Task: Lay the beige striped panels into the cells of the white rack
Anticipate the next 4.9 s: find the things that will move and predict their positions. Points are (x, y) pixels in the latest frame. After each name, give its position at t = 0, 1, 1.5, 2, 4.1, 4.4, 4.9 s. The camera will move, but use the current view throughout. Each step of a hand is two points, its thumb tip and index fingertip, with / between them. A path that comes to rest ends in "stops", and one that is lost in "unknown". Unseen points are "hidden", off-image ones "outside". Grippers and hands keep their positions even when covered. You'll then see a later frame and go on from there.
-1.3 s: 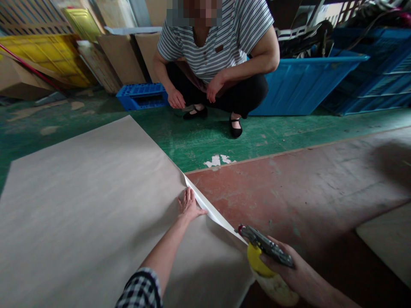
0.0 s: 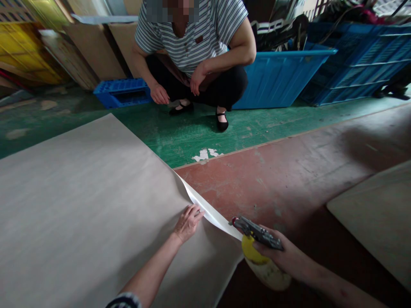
glue spray gun with yellow-lidded bottle: (260, 249) (286, 267) (298, 283) (318, 307) hidden (239, 231) (230, 223)
large grey sheet with white underside: (93, 218) (106, 216) (103, 219) (105, 217) (87, 225) (84, 220) (78, 212)
left hand: (198, 218)/(207, 213) (206, 230)/(219, 225) (207, 237)/(224, 232) (207, 238)/(225, 234) (208, 241)/(221, 234) (204, 239)/(216, 231) (198, 215)/(202, 214)
right hand: (254, 244)/(250, 241) (278, 262)/(267, 250) (291, 275)/(282, 263) (313, 297)/(300, 280) unknown

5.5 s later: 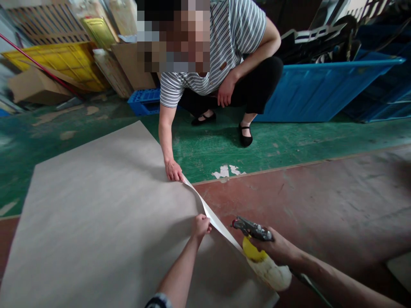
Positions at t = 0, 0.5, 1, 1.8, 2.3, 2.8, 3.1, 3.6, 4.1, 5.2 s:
glue spray gun with yellow-lidded bottle: (258, 250) (246, 234) (257, 242) (250, 226) (246, 214) (233, 207) (225, 203) (213, 195) (215, 196) (204, 186)
large grey sheet with white underside: (123, 225) (128, 225) (130, 228) (131, 230) (137, 230) (130, 207) (125, 205) (119, 206) (120, 203) (119, 201)
left hand: (211, 216)/(210, 221) (210, 216)/(210, 221) (210, 216)/(210, 221) (211, 216)/(210, 222) (213, 214)/(212, 221) (205, 215)/(200, 200) (205, 210)/(202, 202) (200, 205)/(201, 204) (198, 203)/(199, 204) (193, 197)/(194, 194)
right hand: (250, 241)/(251, 242) (237, 225)/(236, 226) (246, 232)/(246, 234) (241, 220)/(245, 223) (237, 205)/(237, 209) (226, 201)/(228, 206) (217, 197)/(219, 201) (207, 189)/(209, 193) (209, 191)/(210, 193) (196, 179)/(198, 183)

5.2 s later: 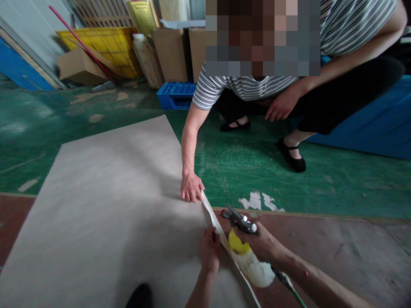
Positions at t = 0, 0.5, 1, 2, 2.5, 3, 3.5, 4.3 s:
glue spray gun with yellow-lidded bottle: (245, 245) (252, 253) (242, 240) (236, 230) (231, 221) (228, 215) (225, 209) (221, 200)
large grey sheet with white underside: (127, 222) (127, 222) (127, 220) (127, 218) (127, 216) (126, 213) (125, 210) (125, 210)
left hand: (216, 235)/(218, 230) (215, 236)/(217, 230) (214, 235)/(214, 226) (211, 223)/(214, 224) stops
right hand: (234, 230)/(234, 231) (241, 240)/(241, 242) (230, 225)/(230, 224) (225, 215)/(230, 221) (221, 206)/(223, 211) (220, 200)/(223, 207) (217, 195)/(221, 201) (210, 186)/(217, 193)

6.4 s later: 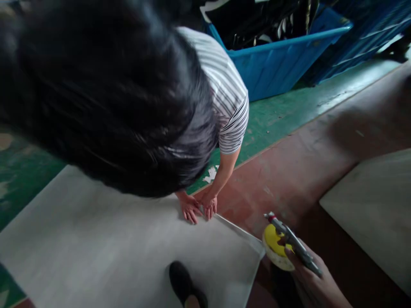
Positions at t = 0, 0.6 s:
left hand: (200, 293)/(196, 259) outside

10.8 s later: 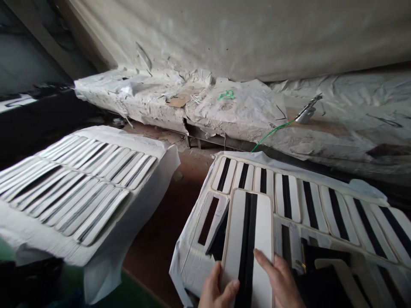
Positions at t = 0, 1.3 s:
beige panel with black stripe: (248, 248) (207, 217)
left hand: (232, 269)/(229, 258) (199, 223)/(199, 223)
right hand: (255, 250)/(250, 245) (209, 209)/(210, 216)

